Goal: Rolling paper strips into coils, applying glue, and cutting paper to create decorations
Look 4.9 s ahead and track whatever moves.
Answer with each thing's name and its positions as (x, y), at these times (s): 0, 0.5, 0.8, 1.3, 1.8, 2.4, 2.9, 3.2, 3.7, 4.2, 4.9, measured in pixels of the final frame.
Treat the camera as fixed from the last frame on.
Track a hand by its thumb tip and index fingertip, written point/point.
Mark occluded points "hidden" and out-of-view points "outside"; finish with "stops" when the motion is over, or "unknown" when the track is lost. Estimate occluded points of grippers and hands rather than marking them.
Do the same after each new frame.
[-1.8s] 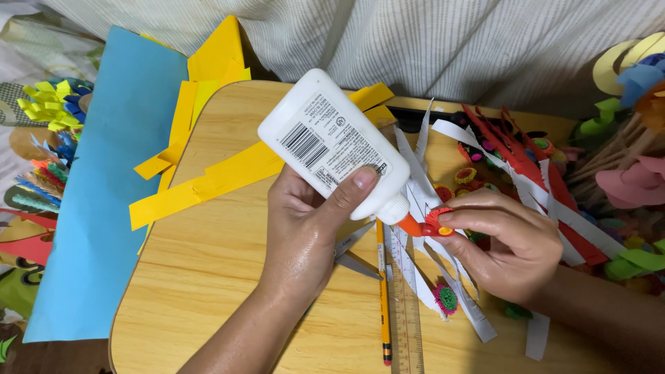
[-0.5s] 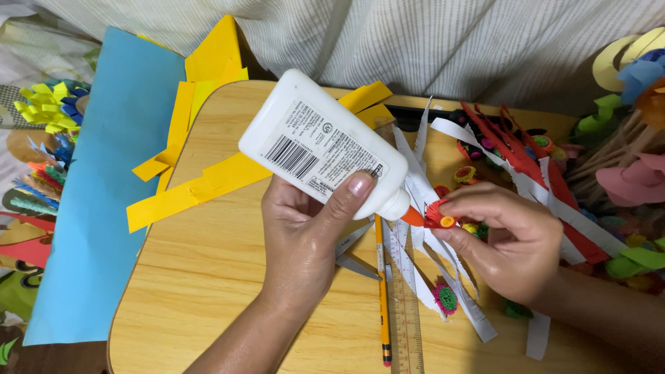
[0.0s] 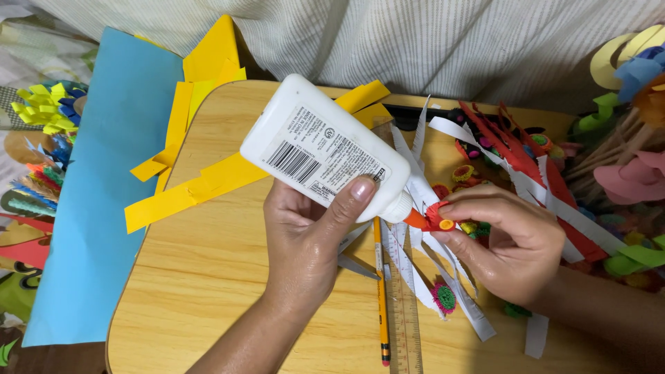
white glue bottle with orange tip: (327, 152) (334, 153) (336, 155) (338, 156) (334, 153) (453, 150) (470, 104) (484, 98) (469, 128) stops
red and yellow coiled paper flower: (439, 218) (440, 221) (440, 221) (439, 222) (443, 217) (406, 275) (409, 273) (410, 266) (425, 233) (441, 205) (438, 210)
left hand: (366, 187)/(353, 168) (373, 190)/(361, 173) (376, 193)/(366, 173) (379, 194)/(370, 177) (380, 195)/(367, 174) (429, 127)/(432, 124) (478, 132)/(476, 118) (495, 133)/(502, 108) (471, 115)/(512, 102) (435, 225)/(426, 197) (431, 221)/(422, 221)
right hand: (436, 229)/(445, 212) (436, 229)/(446, 214) (436, 232)/(445, 214) (435, 232)/(445, 214) (438, 230)/(449, 210) (412, 282)/(407, 271) (413, 277)/(409, 270) (415, 273)/(409, 260) (427, 244)/(423, 228) (442, 221)/(443, 202) (438, 228)/(438, 209)

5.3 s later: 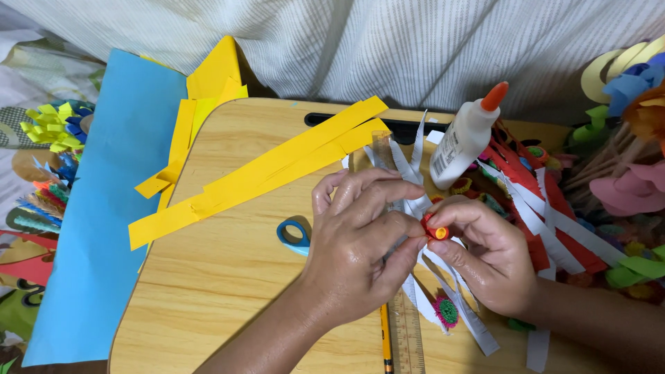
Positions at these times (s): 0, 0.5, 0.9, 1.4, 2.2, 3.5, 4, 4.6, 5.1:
red and yellow coiled paper flower: (435, 229) (435, 233) (438, 236) (439, 237) (425, 237) (414, 235) (419, 235) (427, 230) (429, 222)
left hand: (423, 231)/(418, 237) (426, 234)/(424, 231) (425, 235)/(419, 242) (425, 238)/(422, 241) (422, 244)/(414, 239) (420, 241)/(414, 232) (411, 234)/(417, 225) (415, 236)/(421, 224) (420, 232)/(422, 217)
right hand: (435, 245)/(434, 228) (433, 248)/(436, 229) (431, 256)/(436, 234) (434, 261)/(454, 226) (430, 252)/(421, 235) (420, 261)/(423, 241) (429, 250)/(428, 236) (429, 246)/(432, 230) (434, 239)/(436, 215)

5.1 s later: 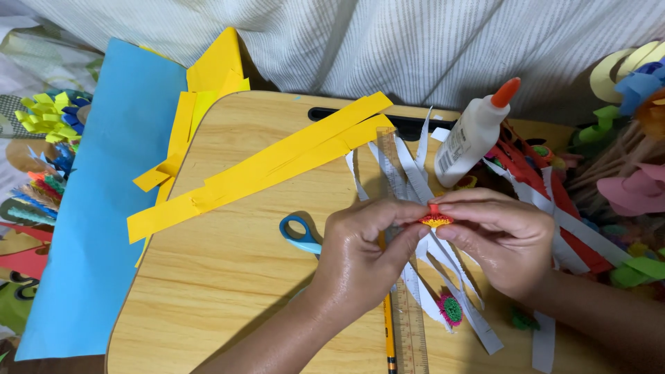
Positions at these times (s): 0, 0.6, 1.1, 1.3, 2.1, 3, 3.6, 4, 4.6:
red and yellow coiled paper flower: (435, 217) (427, 227) (424, 227) (423, 227) (425, 225) (427, 222) (428, 222) (429, 225) (429, 218)
left hand: (427, 226)/(429, 211) (417, 228)/(426, 219) (420, 230)/(423, 222) (418, 228)/(420, 222) (423, 230)/(426, 223) (426, 233)/(425, 220) (415, 220)/(428, 216) (417, 220)/(427, 219) (415, 217)/(423, 215)
right hand: (439, 234)/(442, 210) (435, 245)/(429, 215) (437, 235)/(428, 215) (436, 235)/(427, 216) (435, 236)/(429, 215) (434, 239)/(429, 214) (437, 229)/(432, 212) (439, 231)/(433, 213) (440, 224)/(433, 208)

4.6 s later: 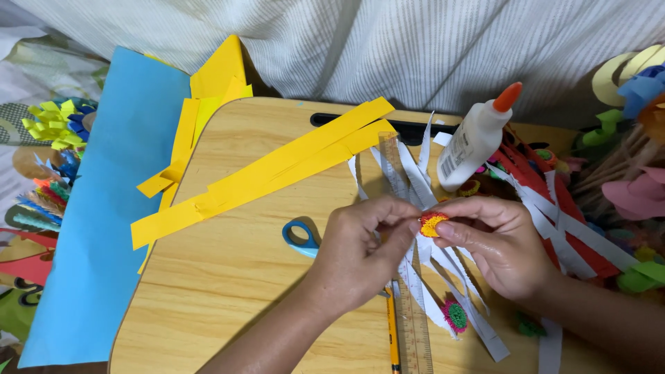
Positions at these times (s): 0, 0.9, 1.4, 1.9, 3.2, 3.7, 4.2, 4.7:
red and yellow coiled paper flower: (432, 224) (429, 225) (430, 231) (429, 230) (429, 225) (434, 232) (432, 241) (429, 219)
left hand: (419, 224)/(426, 222) (417, 234)/(424, 228) (410, 230)/(404, 242) (403, 229)/(409, 225) (392, 214)/(398, 207) (414, 231)/(415, 228) (398, 222)/(391, 218) (375, 216)/(391, 192)
right hand: (443, 230)/(436, 214) (436, 240)/(433, 224) (429, 243)/(429, 226) (429, 244)/(429, 223) (429, 240)/(429, 218) (427, 244)/(429, 224) (428, 254)/(428, 234) (449, 220)/(436, 202)

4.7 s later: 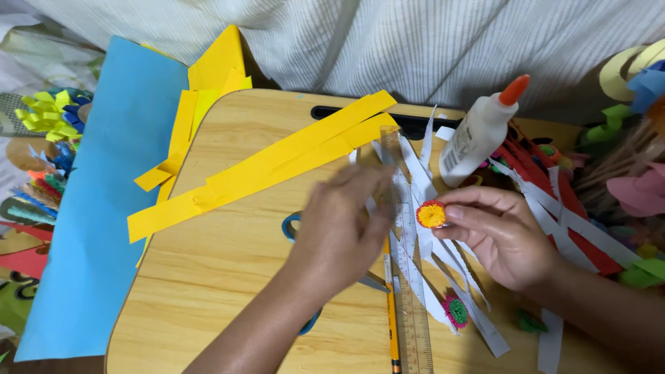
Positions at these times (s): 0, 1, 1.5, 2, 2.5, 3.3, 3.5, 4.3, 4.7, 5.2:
red and yellow coiled paper flower: (432, 215) (438, 215) (443, 219) (442, 234) (442, 231) (436, 241) (434, 237) (437, 233) (423, 208) (436, 216)
left hand: (379, 212)/(396, 187) (425, 229)/(428, 215) (428, 218)/(429, 229) (434, 233)/(430, 216) (434, 229)/(419, 199) (440, 235)/(437, 231) (432, 231)/(434, 233) (430, 223)/(437, 226) (417, 207)/(423, 202) (427, 218)/(429, 204)
right hand: (452, 216)/(439, 199) (443, 233)/(447, 211) (442, 235)/(459, 219) (436, 250)/(448, 230) (433, 247)/(450, 228) (430, 250)/(440, 234) (428, 251)/(450, 224) (435, 245)/(446, 227) (443, 227)/(458, 200) (438, 237)/(434, 198)

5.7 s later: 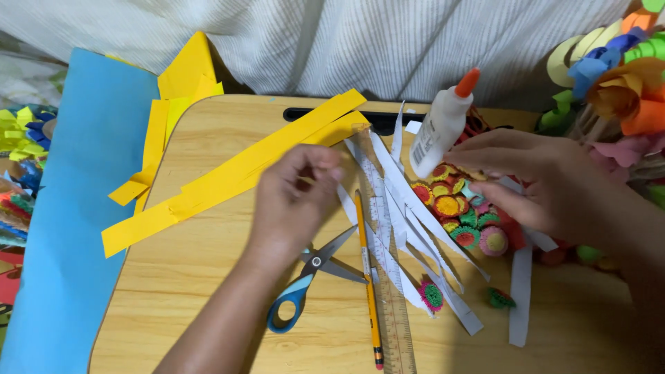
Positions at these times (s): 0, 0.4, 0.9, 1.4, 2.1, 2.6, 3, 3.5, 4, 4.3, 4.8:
long yellow paper strip: (234, 185) (243, 180) (243, 179) (245, 176) (246, 179) (242, 175) (245, 175) (239, 177) (240, 181) (236, 183) (211, 194)
short yellow paper strip: (274, 143) (279, 142) (275, 144) (276, 142) (281, 142) (278, 143) (280, 144) (277, 144) (276, 148) (272, 150) (262, 163)
left hand: (340, 171)/(341, 165) (253, 157)/(249, 145) (262, 171)/(245, 154) (258, 174)/(252, 159) (250, 169)/(245, 158) (259, 170)/(237, 153) (261, 171)/(238, 155) (259, 174)/(238, 160) (247, 172)/(239, 165) (245, 172)/(242, 157) (224, 173)/(226, 168)
right hand: (476, 189)/(446, 157) (442, 204)/(418, 187) (367, 270)/(340, 226) (371, 208)/(335, 180) (491, 238)/(452, 214) (491, 236)/(451, 207) (499, 207)/(464, 203) (478, 235)/(440, 216) (413, 211)/(395, 202) (342, 199)/(317, 191) (267, 167)/(256, 157)

